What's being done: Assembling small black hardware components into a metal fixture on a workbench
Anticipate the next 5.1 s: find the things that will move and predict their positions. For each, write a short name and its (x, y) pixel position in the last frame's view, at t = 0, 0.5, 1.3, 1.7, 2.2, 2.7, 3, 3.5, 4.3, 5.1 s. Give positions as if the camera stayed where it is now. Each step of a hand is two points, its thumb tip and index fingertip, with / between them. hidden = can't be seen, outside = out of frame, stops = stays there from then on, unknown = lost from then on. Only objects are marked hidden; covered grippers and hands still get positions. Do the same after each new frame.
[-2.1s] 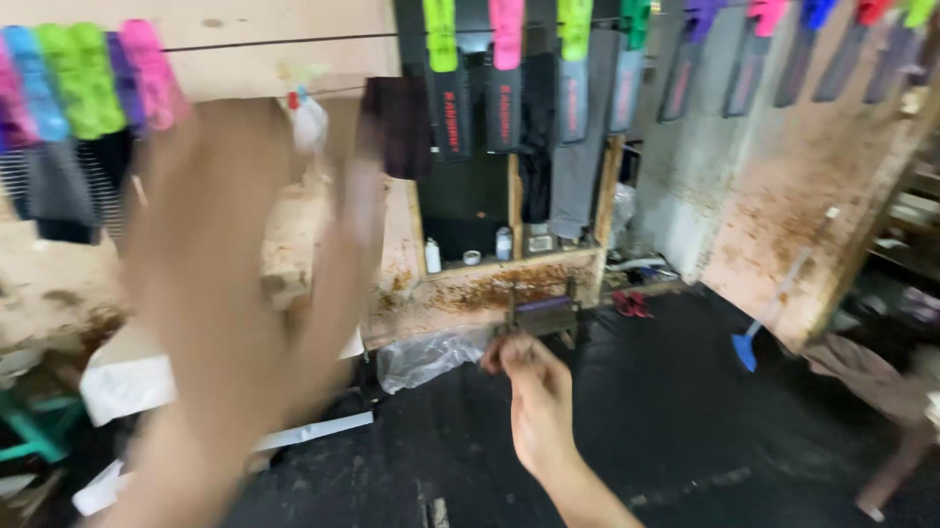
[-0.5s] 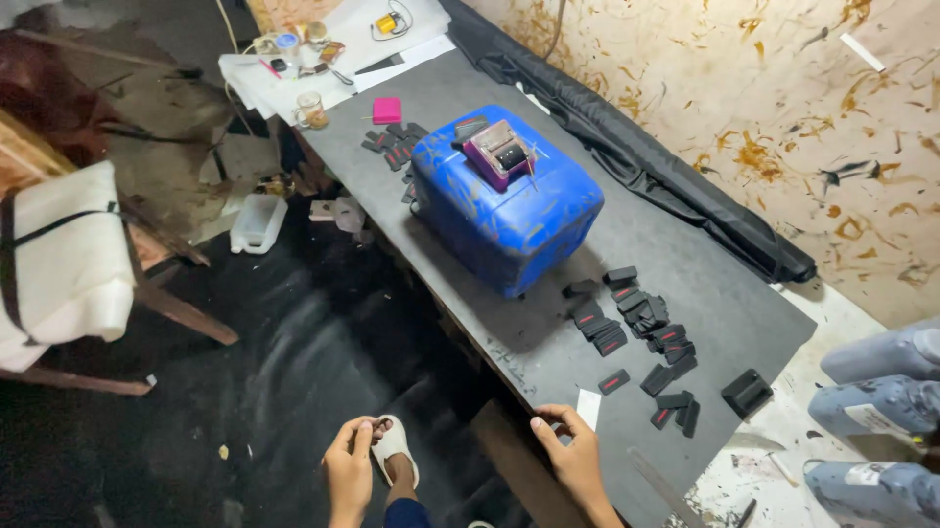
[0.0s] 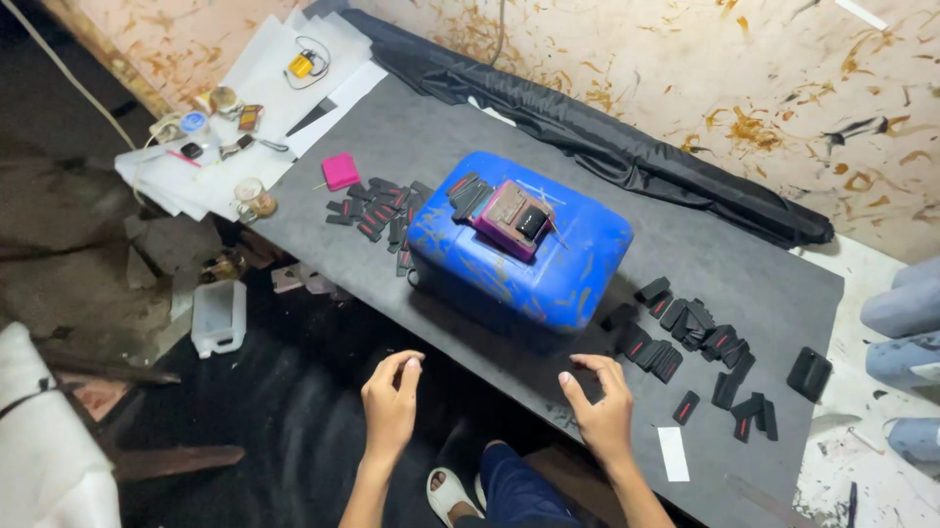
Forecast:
thin wooden stick: (557, 233) (557, 233) (556, 231) (573, 241) hidden hidden hidden hidden (570, 246) (575, 239)
left hand: (412, 363)/(422, 357) (498, 203)/(497, 186) stops
right hand: (566, 376)/(571, 362) (529, 239)/(562, 203) (552, 234)/(561, 227) (574, 241)/(582, 238) (524, 233)/(555, 197) (523, 233)/(552, 201) (523, 235)/(552, 202) (523, 235)/(552, 202) (572, 241)/(576, 248) (572, 223)/(569, 230)

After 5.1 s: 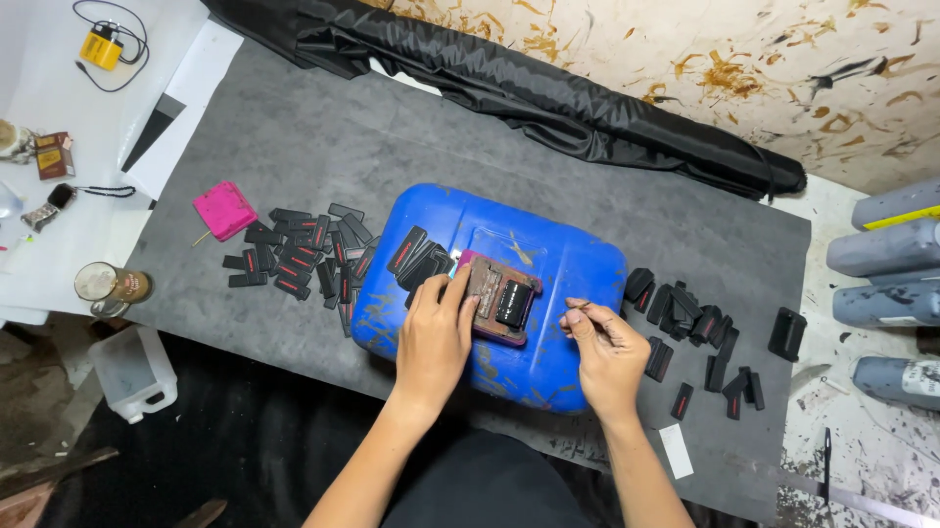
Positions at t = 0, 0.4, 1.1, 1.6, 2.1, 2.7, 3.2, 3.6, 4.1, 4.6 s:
thin wooden stick: (576, 323) (530, 306) (527, 307) (523, 308) (527, 307) (525, 311) (525, 308) (528, 309) (587, 303) (576, 304)
left hand: (474, 297)/(465, 267) (474, 299)/(470, 270) (474, 299)/(470, 270) (474, 298)/(471, 270) (474, 298)/(470, 270) (474, 298)/(470, 269) (474, 298)/(471, 270) (474, 298)/(470, 269) (472, 300)/(470, 267) (474, 329)/(484, 251)
right hand: (572, 312)/(568, 316) (542, 298)/(530, 302) (536, 301)/(525, 303) (533, 302)/(521, 303) (540, 300)/(526, 304) (531, 303)/(520, 307) (535, 302)/(523, 307) (536, 300)/(529, 311) (590, 300)/(575, 301) (543, 328)/(563, 296)

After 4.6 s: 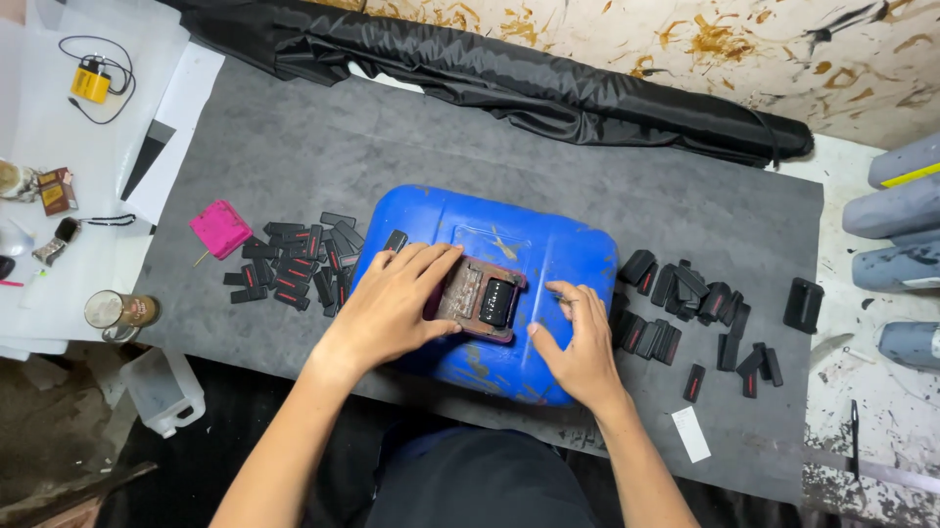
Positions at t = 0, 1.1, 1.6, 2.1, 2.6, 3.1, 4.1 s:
thin wooden stick: (560, 298) (543, 302) (542, 303) (554, 293) (514, 303) (502, 309) (597, 295)
right hand: (528, 324)/(545, 290) (500, 343)/(522, 278) (499, 344)/(523, 277) (557, 296)/(539, 301) (511, 299)/(501, 304) (496, 308)/(489, 309) (607, 291)/(584, 291)

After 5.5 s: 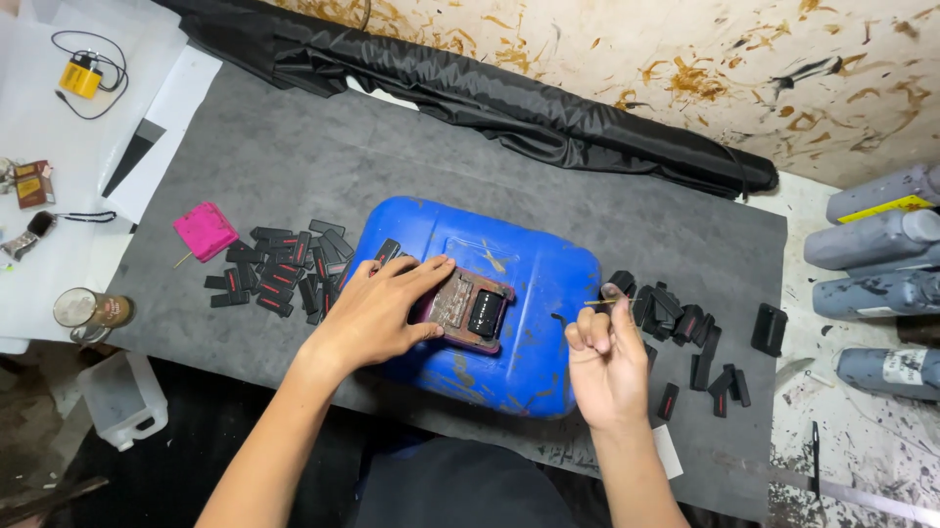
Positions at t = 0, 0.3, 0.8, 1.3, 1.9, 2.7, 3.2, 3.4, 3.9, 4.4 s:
thin wooden stick: (599, 302) (612, 302) (597, 290) (538, 302) (522, 302) stops
left hand: (441, 332)/(451, 268) (441, 332)/(453, 263) (442, 330)/(452, 267) (441, 330)/(453, 267) (443, 331)/(456, 268) (446, 329)/(457, 267) (446, 330)/(457, 268) (428, 279)/(436, 243) (416, 282)/(428, 268) (431, 289)/(434, 277)
right hand: (623, 303)/(602, 285) (635, 301)/(637, 339) (604, 283)/(583, 282) (513, 329)/(533, 283) (485, 345)/(515, 285) stops

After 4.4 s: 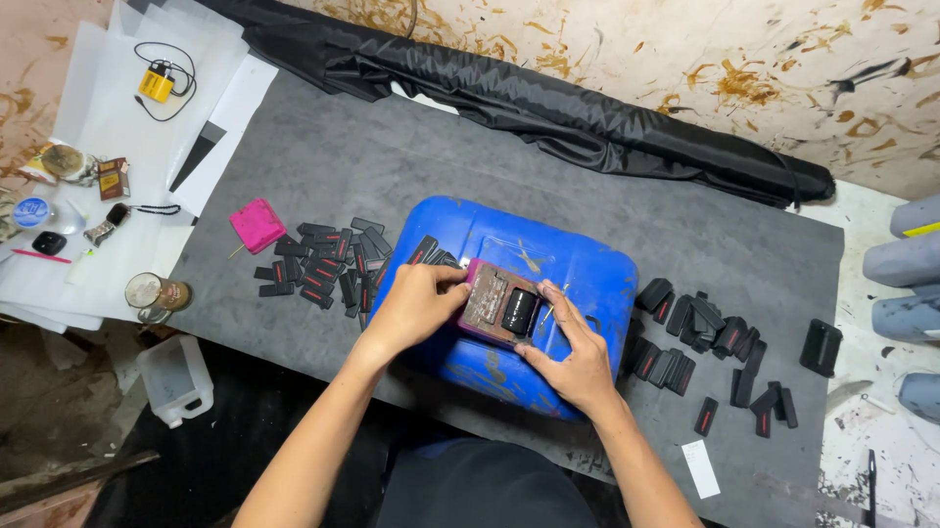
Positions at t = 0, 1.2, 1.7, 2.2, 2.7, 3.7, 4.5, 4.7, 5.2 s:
thin wooden stick: (555, 305) (555, 303) (554, 301) (553, 303) (553, 303) (538, 314) (528, 310) (536, 309) (526, 312)
right hand: (518, 345)/(548, 287) (519, 343)/(548, 287) (519, 343)/(548, 287) (518, 343)/(549, 287) (518, 343)/(549, 287) (547, 310)/(539, 333) (530, 303)/(529, 328) (536, 304)/(534, 329) (528, 305)/(529, 328)

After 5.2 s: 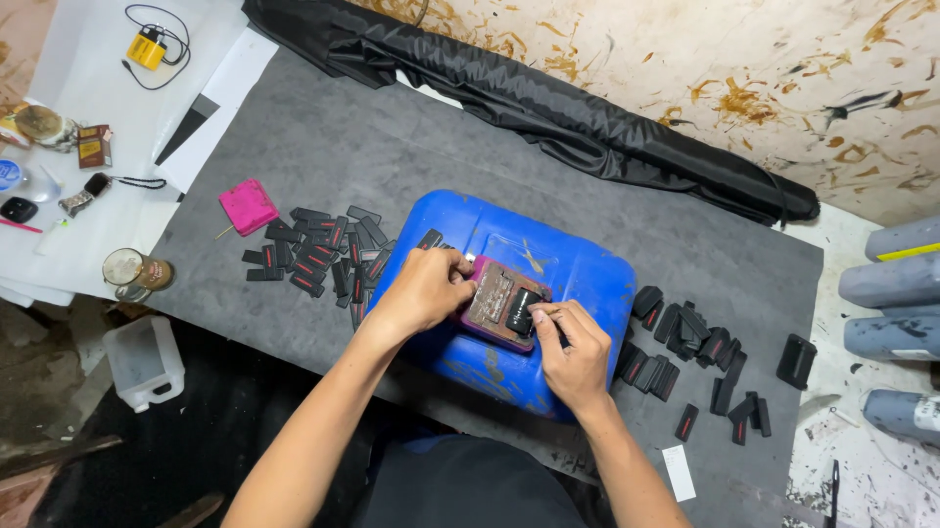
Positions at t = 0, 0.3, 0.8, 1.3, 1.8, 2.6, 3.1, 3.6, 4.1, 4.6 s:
thin wooden stick: (535, 312) (535, 313) (563, 318) (564, 313) (561, 313) (562, 315) (536, 321) (536, 321) (540, 320) (543, 317)
right hand: (538, 306)/(537, 328) (535, 307)/(538, 329) (573, 303)/(560, 303) (571, 305)/(564, 292) (569, 308)/(559, 297) (568, 308)/(560, 296) (538, 315)/(524, 314) (537, 315)/(525, 313) (543, 313)/(529, 312) (543, 309)/(536, 323)

